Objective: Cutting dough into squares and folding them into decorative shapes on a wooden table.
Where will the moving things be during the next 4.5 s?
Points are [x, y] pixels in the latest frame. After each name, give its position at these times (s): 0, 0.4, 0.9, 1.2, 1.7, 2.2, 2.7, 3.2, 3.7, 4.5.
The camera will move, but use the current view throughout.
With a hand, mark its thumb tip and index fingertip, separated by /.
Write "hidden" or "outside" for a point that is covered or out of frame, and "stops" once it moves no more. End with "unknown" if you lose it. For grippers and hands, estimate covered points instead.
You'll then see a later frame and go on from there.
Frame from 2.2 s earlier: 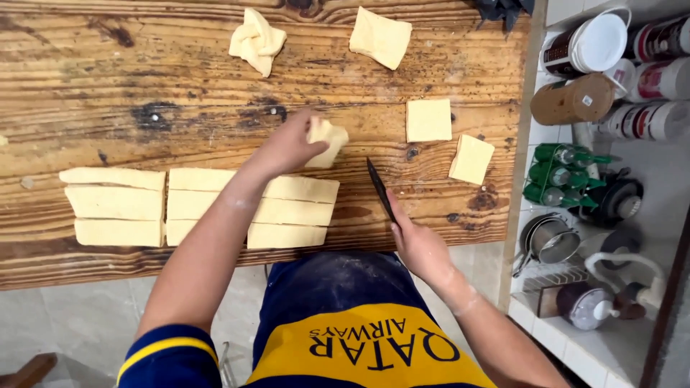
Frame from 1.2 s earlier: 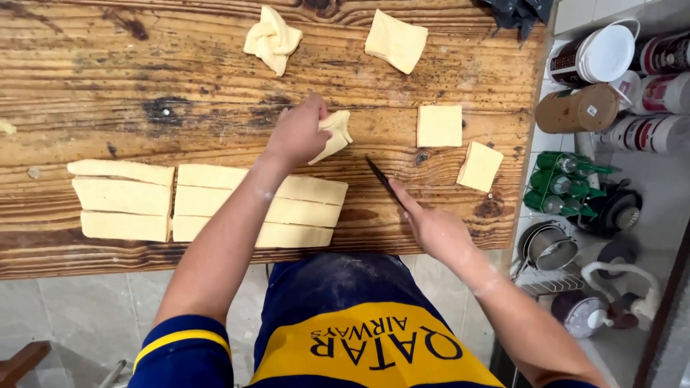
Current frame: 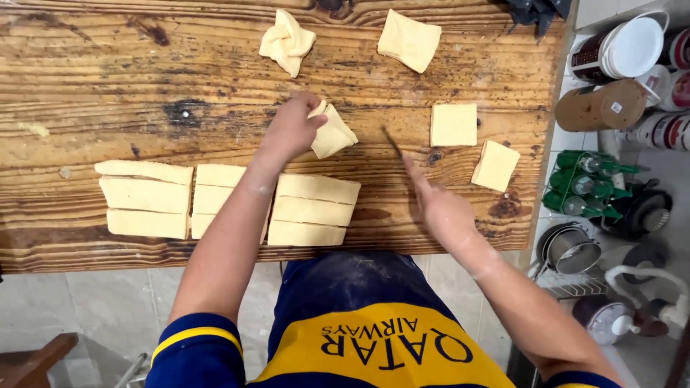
black-handled kitchen knife: [404, 162] [393, 136] [402, 144] stops
dough square folded into pinwheel: [330, 130] [304, 138] [324, 118] [319, 122] [317, 118] [317, 121] [335, 113] stops
left hand: [326, 120]/[318, 113] [291, 125]/[279, 121] [313, 123]/[303, 115] [309, 126]/[299, 120] [302, 138]/[304, 139] [317, 128]/[312, 106] [329, 113]/[319, 99] [312, 123]/[314, 97] [319, 133]/[328, 136] [335, 109]/[319, 99]
right hand: [422, 200]/[404, 161] [368, 166]/[381, 128] [346, 125]/[344, 115] [318, 144]/[323, 127] [312, 133]/[314, 126] [323, 137]/[315, 127] [341, 122]/[339, 108] [326, 134]/[332, 123] [328, 128]/[333, 117] [352, 129]/[337, 120]

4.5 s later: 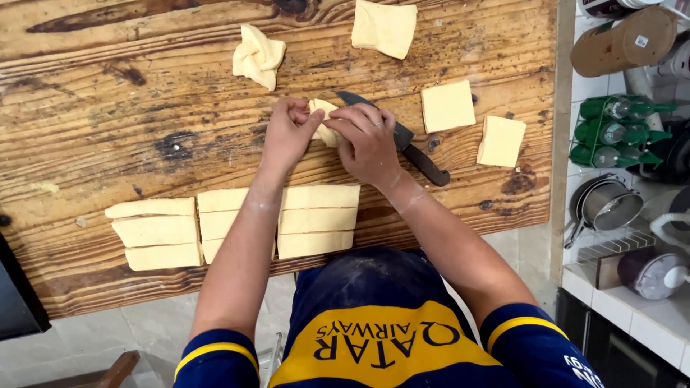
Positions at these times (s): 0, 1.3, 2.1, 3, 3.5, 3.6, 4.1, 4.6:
left hand: [324, 114]/[307, 106] [308, 139]/[317, 136] [325, 132]/[317, 119] [316, 137]/[319, 134] [321, 142]/[320, 130] [324, 142]/[319, 132] [325, 150]/[324, 142] [305, 139]/[308, 120]
right hand: [342, 133]/[326, 128] [319, 146]/[319, 134] [333, 144]/[335, 137] [327, 137]/[330, 138] [329, 147]/[323, 140] [330, 148]/[327, 138] [349, 145]/[331, 132] [342, 129]/[331, 105]

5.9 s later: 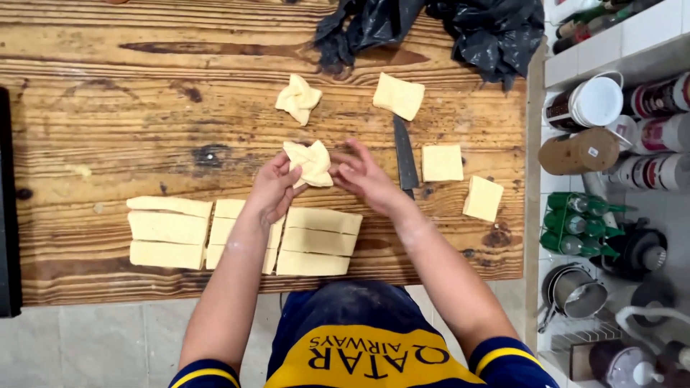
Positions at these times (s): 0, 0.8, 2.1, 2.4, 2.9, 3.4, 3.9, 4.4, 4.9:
black-handled kitchen knife: [406, 170] [406, 170] [406, 170] [406, 170] [406, 170] [406, 170] [399, 174] [415, 189] [403, 202]
dough square folded into pinwheel: [308, 164] [246, 117] [233, 113] stops
flat dough square: [399, 96] [400, 91] [355, 161] [352, 159] [356, 154] [355, 157] [358, 158] [352, 167] [361, 167]
left hand: [303, 169]/[299, 148] [247, 119]/[235, 99] [335, 162]/[338, 142] [352, 186]/[344, 155] [353, 177]/[352, 147] [359, 194]/[356, 167] [367, 167]/[362, 136] [364, 165]/[370, 156] [363, 177]/[364, 157]
right hand: [341, 166]/[349, 136] [381, 97]/[384, 91] [367, 181]/[383, 153] [372, 177]/[362, 153] [368, 180]/[356, 159] [366, 194]/[355, 172] [390, 208]/[414, 176] [406, 207]/[417, 196] [401, 224]/[404, 193]

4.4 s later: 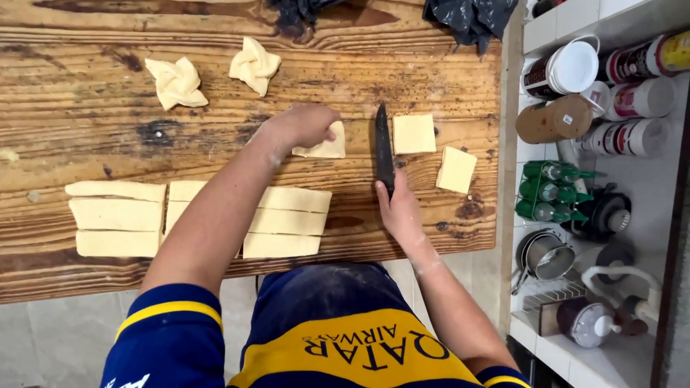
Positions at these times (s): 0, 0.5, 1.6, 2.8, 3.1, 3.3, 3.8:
black-handled kitchen knife: [385, 163] [370, 176] [335, 161] [388, 191] [399, 196] [400, 199] [364, 183]
left hand: [333, 139]/[340, 128] [330, 152]/[331, 129] [316, 129]/[318, 108] [323, 130]/[323, 114] [317, 134]/[331, 121] [331, 126]/[327, 119] [334, 132]/[331, 122]
right hand: [377, 182]/[389, 169] [371, 200]/[374, 168] [351, 191]/[343, 156] [385, 200]/[394, 167] [395, 202]/[406, 167] [395, 209]/[399, 176] [378, 210]/[366, 178]

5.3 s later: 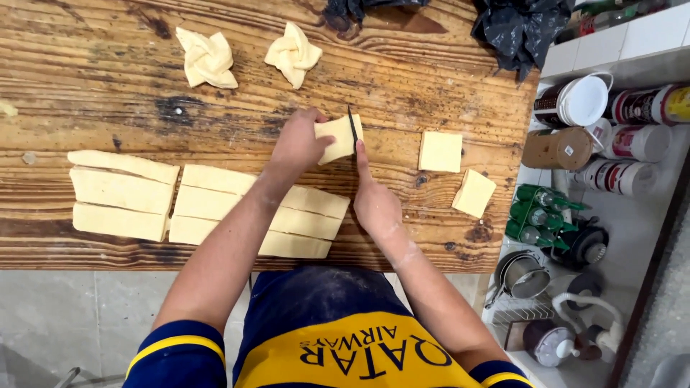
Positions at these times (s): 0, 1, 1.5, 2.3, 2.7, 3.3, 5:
black-handled kitchen knife: [357, 148] [404, 242] [405, 148] [383, 137] stops
thin dough trimming: hidden [362, 140] [362, 140] [375, 137] [249, 181] hidden hidden
left hand: [334, 143]/[324, 127] [381, 163]/[399, 161] [277, 219]/[290, 215] [108, 286]/[118, 273] [106, 238]/[155, 221] outside outside
right hand: [364, 190]/[362, 144] [394, 246]/[404, 198] [413, 180]/[403, 139] [377, 157]/[380, 135] [263, 221]/[261, 186] [236, 237]/[241, 204] [465, 247]/[474, 230]

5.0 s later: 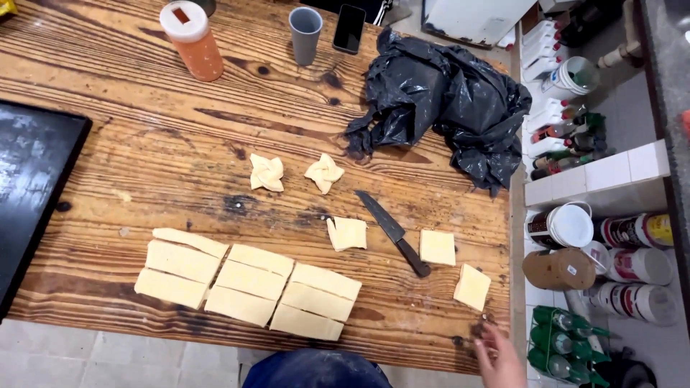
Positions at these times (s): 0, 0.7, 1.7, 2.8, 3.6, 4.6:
black-handled kitchen knife: [394, 232] [396, 233] [375, 252] [388, 271] [361, 238] [358, 264]
flat dough square: [347, 233] [353, 236] [350, 226] [345, 229] [336, 229] [320, 232]
left hand: [44, 378]/[51, 348] [355, 235]/[348, 216] [350, 225]/[348, 209] [346, 226]/[343, 213] [335, 221]/[337, 210] [323, 232]/[306, 229]
right hand: [476, 337]/[483, 322] [395, 253]/[400, 234] [380, 278]/[378, 248] [395, 298]/[389, 270] [379, 262]/[366, 240] [365, 288]/[361, 260]

